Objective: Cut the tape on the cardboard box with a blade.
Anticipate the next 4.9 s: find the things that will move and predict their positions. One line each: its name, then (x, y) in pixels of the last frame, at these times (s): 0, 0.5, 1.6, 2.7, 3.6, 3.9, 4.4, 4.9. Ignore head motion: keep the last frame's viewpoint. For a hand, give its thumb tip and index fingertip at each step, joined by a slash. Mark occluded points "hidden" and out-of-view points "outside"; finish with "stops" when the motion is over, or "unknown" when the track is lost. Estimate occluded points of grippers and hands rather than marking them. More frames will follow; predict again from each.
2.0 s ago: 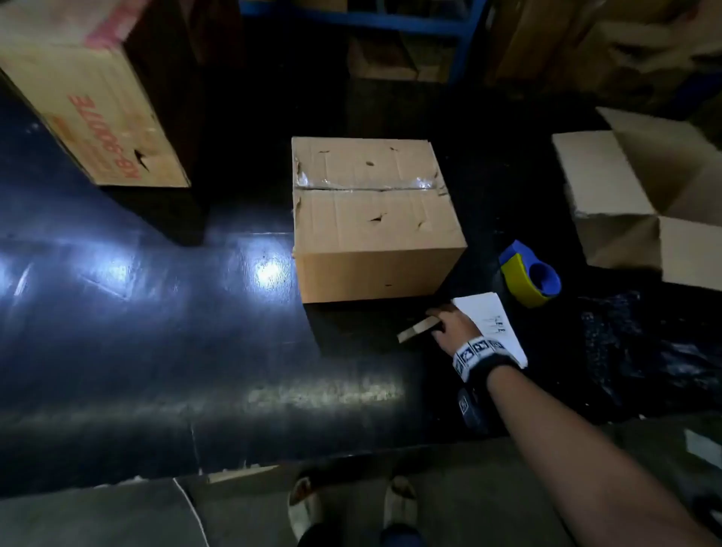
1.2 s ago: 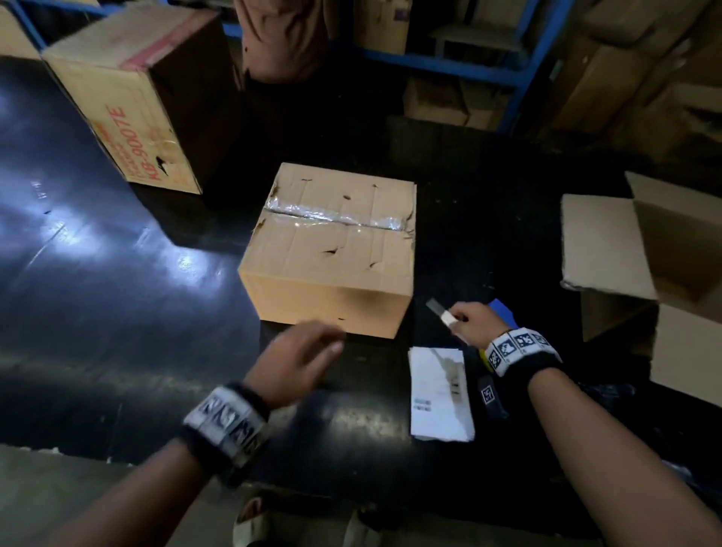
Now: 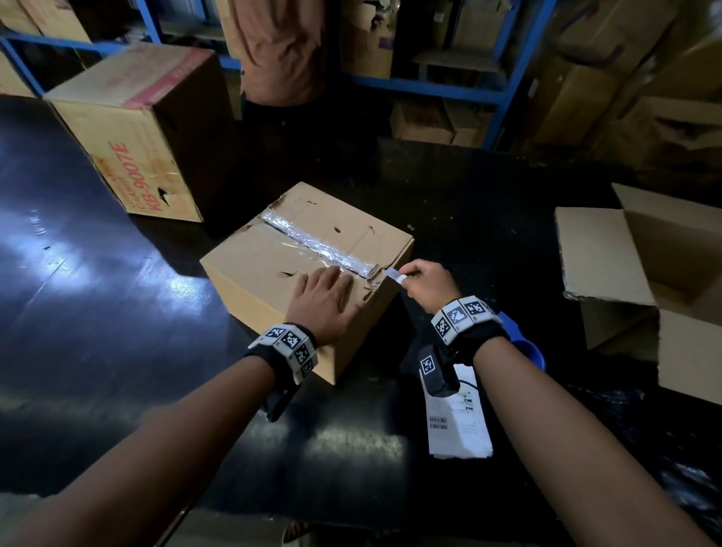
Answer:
taped brown cardboard box: (307, 273) (308, 273) (308, 274) (338, 284) (350, 263) (361, 269) stops
blade with white wrapped handle: (397, 276) (385, 281) (381, 304) (396, 263) (409, 266) (408, 291) (413, 316) (418, 318)
left hand: (362, 300)/(352, 273) (361, 298)/(350, 272) (355, 295)/(352, 270) (314, 330)/(319, 276) (368, 296)/(352, 259) (374, 301)/(364, 280) (360, 304)/(361, 301) (361, 301)/(360, 297)
right hand: (400, 277)/(397, 275) (389, 281)/(386, 282) (389, 306)/(389, 317) (403, 273)/(398, 284) (416, 272)/(411, 284) (419, 296)/(416, 307) (427, 322)/(420, 333) (426, 319)/(412, 327)

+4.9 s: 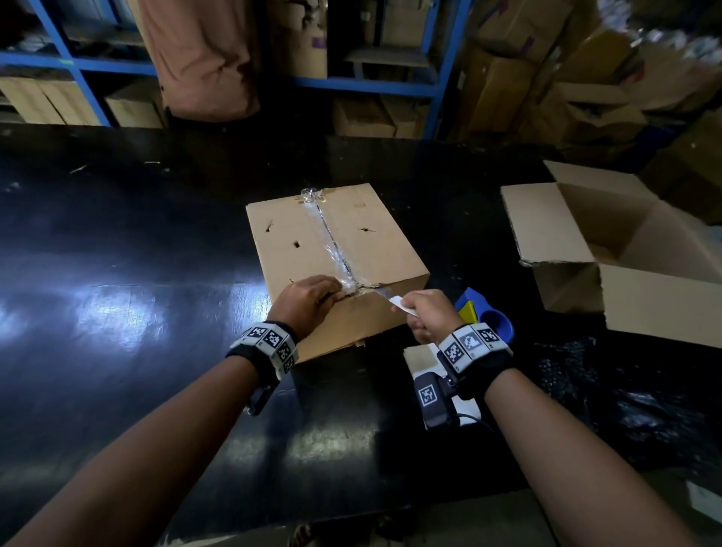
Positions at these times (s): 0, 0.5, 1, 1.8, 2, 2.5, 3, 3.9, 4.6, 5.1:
blade with white wrapped handle: (399, 302) (384, 303) (353, 310) (357, 248) (346, 229) (325, 205) hidden hidden hidden hidden
left hand: (343, 295)/(340, 292) (333, 285)/(339, 270) (330, 284)/(338, 265) (327, 287)/(325, 263) (323, 265)/(323, 249) (322, 240)/(315, 216) (323, 241)/(314, 218) (321, 238)/(313, 216) (316, 236)/(312, 217) (321, 256)/(315, 234)
right hand: (406, 302)/(395, 312) (391, 304)/(378, 311) (361, 311)/(348, 316) (363, 251)/(367, 265) (354, 228)/(359, 243) (328, 200)/(329, 209) (329, 205)/(328, 211) (323, 201)/(326, 213) (327, 221)/(330, 223) (335, 235)/(338, 244)

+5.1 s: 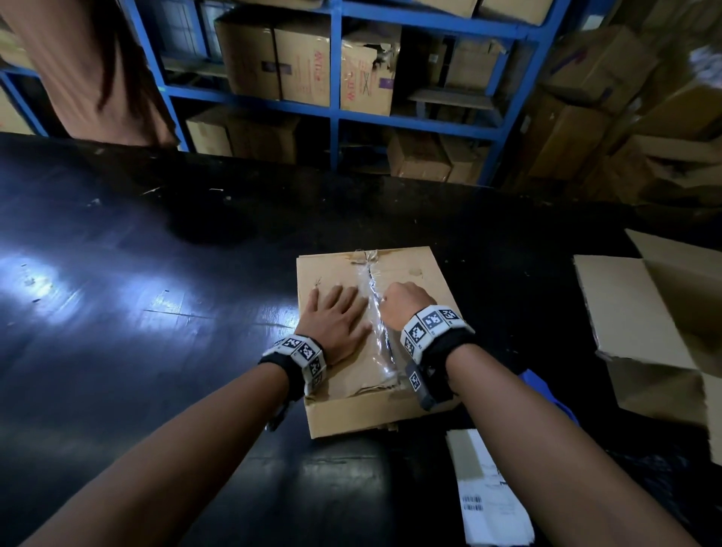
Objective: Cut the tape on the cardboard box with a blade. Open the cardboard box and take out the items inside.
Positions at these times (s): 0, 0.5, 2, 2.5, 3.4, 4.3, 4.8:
taped brown cardboard box: (376, 342) (377, 342) (381, 347) (350, 324) (357, 321) (352, 314) (349, 315)
blade with white wrapped handle: hidden hidden (427, 336) (350, 340) (353, 457) (359, 458) (359, 458)
left hand: (370, 322)/(366, 294) (369, 322)/(365, 295) (379, 393)/(371, 354) (278, 305)/(272, 298) (307, 302)/(303, 290) (313, 295)/(308, 279) (315, 294)/(308, 272)
right hand: (388, 301)/(390, 311) (392, 330)/(394, 337) (438, 333)/(442, 351) (367, 344)/(369, 358) (364, 456)/(368, 447) (389, 316)/(394, 287) (387, 312)/(402, 282)

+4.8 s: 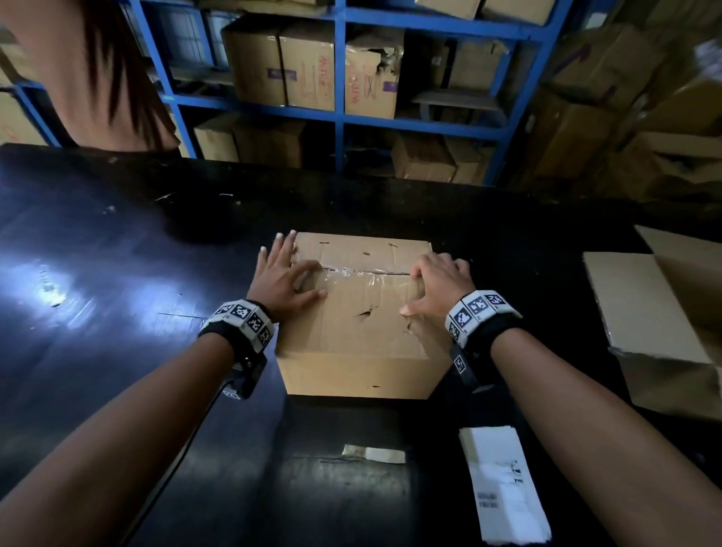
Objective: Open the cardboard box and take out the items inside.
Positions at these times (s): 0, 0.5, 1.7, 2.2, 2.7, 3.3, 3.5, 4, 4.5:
taped brown cardboard box: (361, 314) (359, 331) (365, 344) (366, 341) (362, 322) (353, 328) (356, 327) (356, 332) (361, 331)
left hand: (327, 293)/(320, 272) (310, 301)/(316, 301) (344, 341)/(353, 317) (361, 327)/(367, 315) (330, 276)/(328, 270) (238, 290)/(251, 272) (275, 334)/(265, 292) (323, 358)/(305, 301) (326, 359)/(301, 298)
right hand: (399, 309)/(413, 280) (413, 304)/(410, 301) (412, 298)/(398, 278) (421, 227)/(419, 223) (408, 257)/(401, 225) (364, 321)/(359, 316) (360, 320)/(365, 320) (449, 294)/(434, 264) (436, 326)/(446, 297)

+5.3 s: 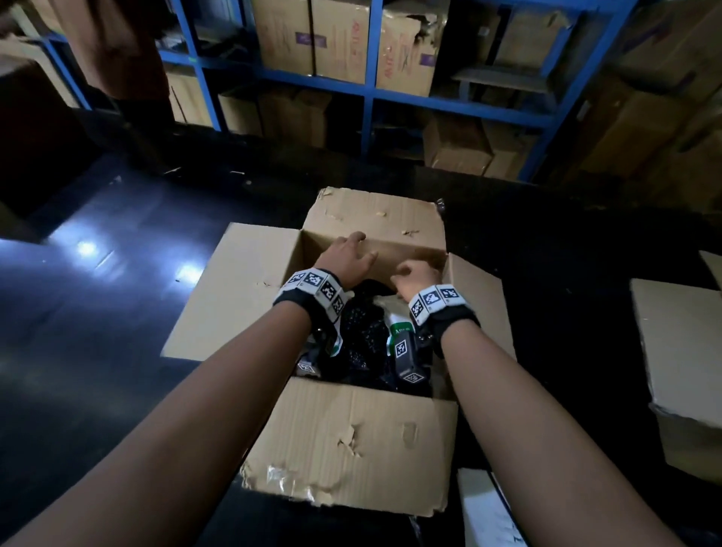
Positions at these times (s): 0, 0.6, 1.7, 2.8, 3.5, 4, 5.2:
white and green pouch: (337, 327) (335, 316) (336, 284) outside outside outside (702, 351)
white and green pouch: (396, 321) (391, 317) (401, 278) outside outside outside outside
left hand: (374, 252)/(363, 238) (344, 319)/(332, 293) (349, 295)/(329, 272) outside outside outside (694, 358)/(660, 334)
right hand: (390, 279)/(391, 273) (389, 310)/(406, 304) (398, 285)/(410, 264) outside outside outside outside

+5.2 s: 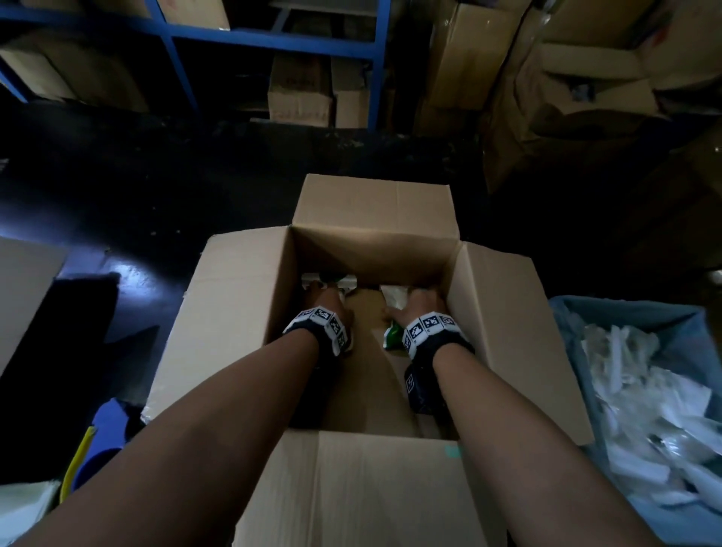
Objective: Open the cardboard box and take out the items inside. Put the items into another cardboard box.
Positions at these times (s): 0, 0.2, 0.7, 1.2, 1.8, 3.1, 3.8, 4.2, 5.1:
white and green pouch: (334, 302) (322, 335) stops
white and green pouch: (396, 314) (404, 327) stops
black bubble wrap: outside outside outside outside outside outside outside outside (363, 288)
left hand: (348, 309)/(330, 286) (360, 272)/(340, 261) (335, 309)/(341, 269) outside outside outside outside outside (233, 348)/(253, 281)
right hand: (383, 308)/(409, 295) (404, 274)/(419, 257) (449, 323)/(464, 283) outside outside outside outside outside (454, 305)/(472, 211)

